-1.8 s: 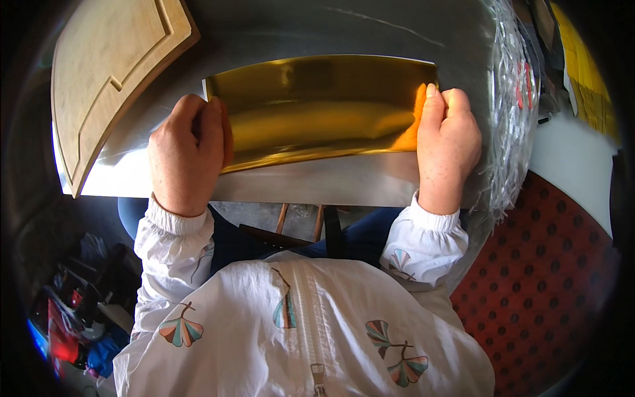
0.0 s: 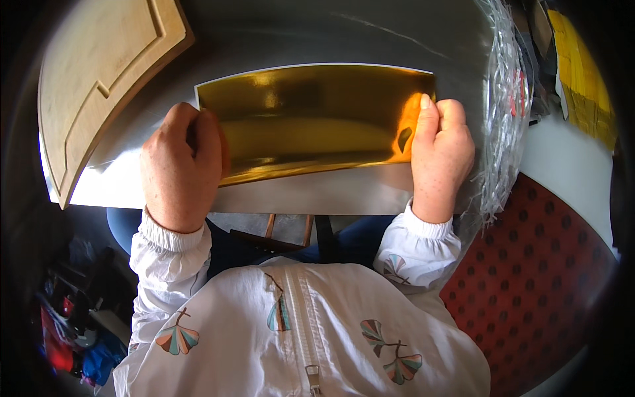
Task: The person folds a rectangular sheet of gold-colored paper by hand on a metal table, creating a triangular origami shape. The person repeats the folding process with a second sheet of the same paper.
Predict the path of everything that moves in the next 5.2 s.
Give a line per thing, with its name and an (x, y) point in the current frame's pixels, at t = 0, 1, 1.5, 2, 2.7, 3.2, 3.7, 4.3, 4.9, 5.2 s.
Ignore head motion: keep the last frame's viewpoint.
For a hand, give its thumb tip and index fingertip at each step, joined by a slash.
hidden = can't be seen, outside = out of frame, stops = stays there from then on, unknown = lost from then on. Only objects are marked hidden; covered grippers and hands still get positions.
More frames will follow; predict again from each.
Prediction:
right hand: (426, 100)/(433, 117) (426, 96)/(429, 115) (428, 95)/(431, 112) (432, 97)/(436, 110) (426, 96)/(432, 115) (424, 99)/(428, 114) (423, 99)/(430, 113) (429, 96)/(435, 110) (428, 96)/(436, 110) (426, 90)/(436, 68)

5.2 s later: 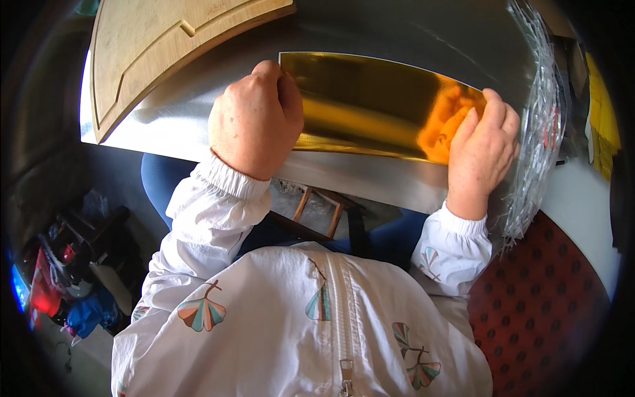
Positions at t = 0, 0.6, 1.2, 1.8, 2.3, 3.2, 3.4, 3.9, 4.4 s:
gold foil paper sheet: (375, 105) (371, 102) (319, 79) (349, 108) (379, 93) (394, 111) (380, 112) (393, 122) (383, 118)
left hand: (284, 76)/(276, 91) (287, 69)/(273, 84) (423, 165)/(436, 97) (360, 214)/(321, 127) (392, 174)/(369, 83) (386, 152)/(358, 73) (354, 171)/(347, 98) (317, 171)/(337, 129) (302, 131)/(303, 113)
right hand: (475, 108)/(486, 90) (384, 85)/(447, 95) (392, 92)/(436, 95) (362, 88)/(430, 94) (360, 84)/(419, 82) (419, 158)/(453, 131) (375, 163)/(398, 126) (341, 180)/(339, 163) (374, 142)/(378, 138)

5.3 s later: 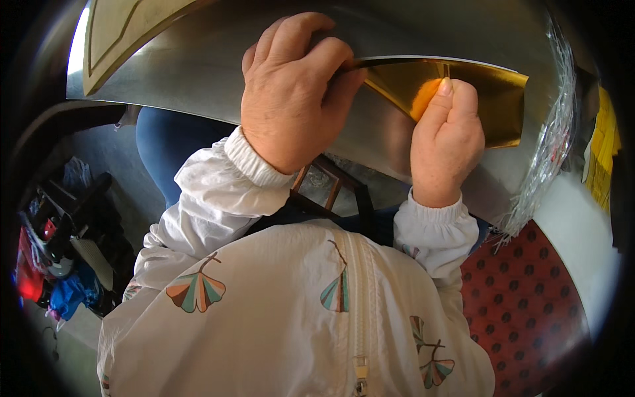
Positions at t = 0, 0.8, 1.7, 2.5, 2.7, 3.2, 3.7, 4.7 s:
gold foil paper sheet: (432, 89) (432, 89) (425, 88) (424, 88) (424, 89) (432, 80) (443, 96) (450, 118)
left hand: (351, 74)/(347, 61) (373, 153)/(381, 100) (384, 155)/(377, 91) (384, 154)/(374, 90) (384, 154)/(375, 90) (402, 172)/(420, 89) (392, 186)/(423, 96) (424, 133)/(434, 60)
right hand: (441, 82)/(442, 89) (447, 82)/(446, 88) (445, 78)/(445, 91) (439, 72)/(445, 92) (440, 72)/(447, 92) (434, 72)/(445, 90) (472, 106)/(471, 120) (416, 178)/(457, 150)

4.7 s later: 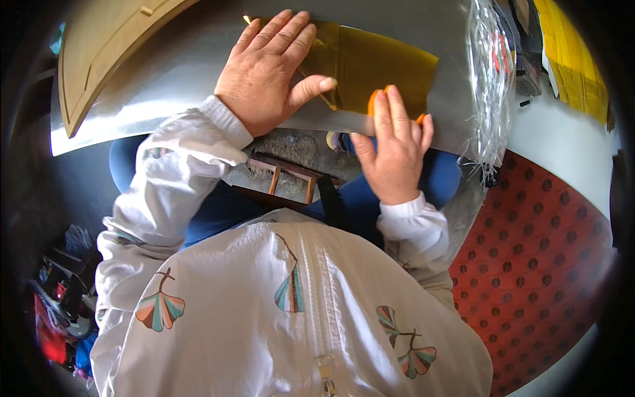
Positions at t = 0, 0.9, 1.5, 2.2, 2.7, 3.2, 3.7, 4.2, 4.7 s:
gold foil paper sheet: (352, 65) (360, 79) (367, 79) (381, 72) (377, 65) (371, 65) (347, 83) (352, 88) (350, 88)
left hand: (328, 85)/(314, 25) (357, 46)/(396, 24) (344, 145)/(372, 132) (337, 113)/(346, 111) (321, 120)/(323, 116) (327, 118)/(325, 115) (284, 103)/(286, 97) (317, 156)/(332, 121) (316, 154)/(329, 116)
right hand: (350, 134)/(379, 93) (396, 131)/(389, 108) (384, 130)/(381, 99) (400, 114)/(402, 109) (395, 84)/(405, 91) (373, 61)/(388, 64) (351, 70)/(366, 76) (357, 68)/(371, 77) (357, 66)/(369, 73)

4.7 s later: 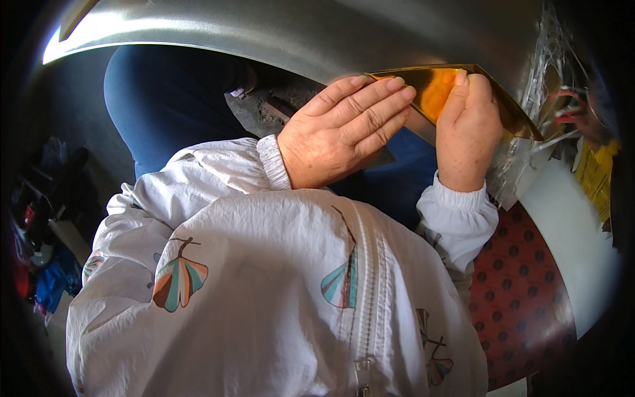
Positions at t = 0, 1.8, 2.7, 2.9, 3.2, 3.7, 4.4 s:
gold foil paper sheet: (439, 89) (437, 89) (441, 88) (442, 89) (442, 88) (442, 84) (452, 106)
left hand: (367, 135)/(408, 108) (382, 125)/(417, 101) (383, 123)/(415, 100) (382, 120)/(415, 100) (384, 118)/(420, 102) (386, 116)/(422, 107) (364, 113)/(410, 105)
right hand: (456, 73)/(460, 84) (448, 70)/(459, 86) (459, 82)/(459, 88) (460, 82)/(459, 87) (458, 81)/(460, 87) (454, 81)/(463, 85) (512, 141)/(522, 114)

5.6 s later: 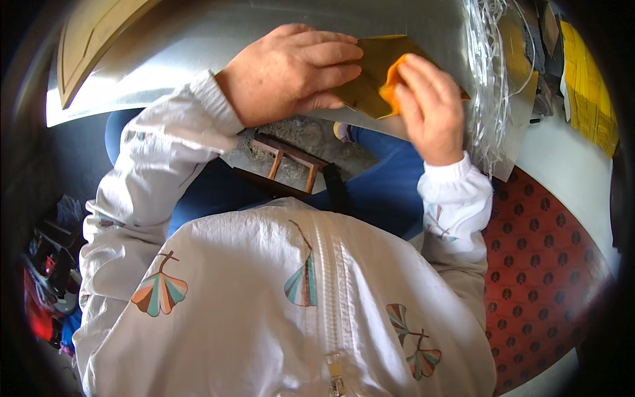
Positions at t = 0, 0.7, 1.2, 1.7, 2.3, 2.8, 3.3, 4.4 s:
gold foil paper sheet: (375, 74) (369, 90) (362, 83) (359, 81) (358, 82) (356, 80) (354, 80) (377, 80)
left hand: (329, 96)/(352, 68) (345, 135)/(350, 117) (335, 113)/(343, 94) (341, 111)/(338, 94) (337, 100)/(340, 89) (331, 101)/(337, 83) (331, 103)/(338, 90) (343, 145)/(365, 83)
right hand: (392, 91)/(401, 66) (401, 131)/(398, 103) (417, 87)/(414, 84) (414, 67)/(422, 74) (411, 67)/(422, 73) (409, 60)/(420, 66) (406, 57)/(421, 65) (422, 57)/(437, 63)

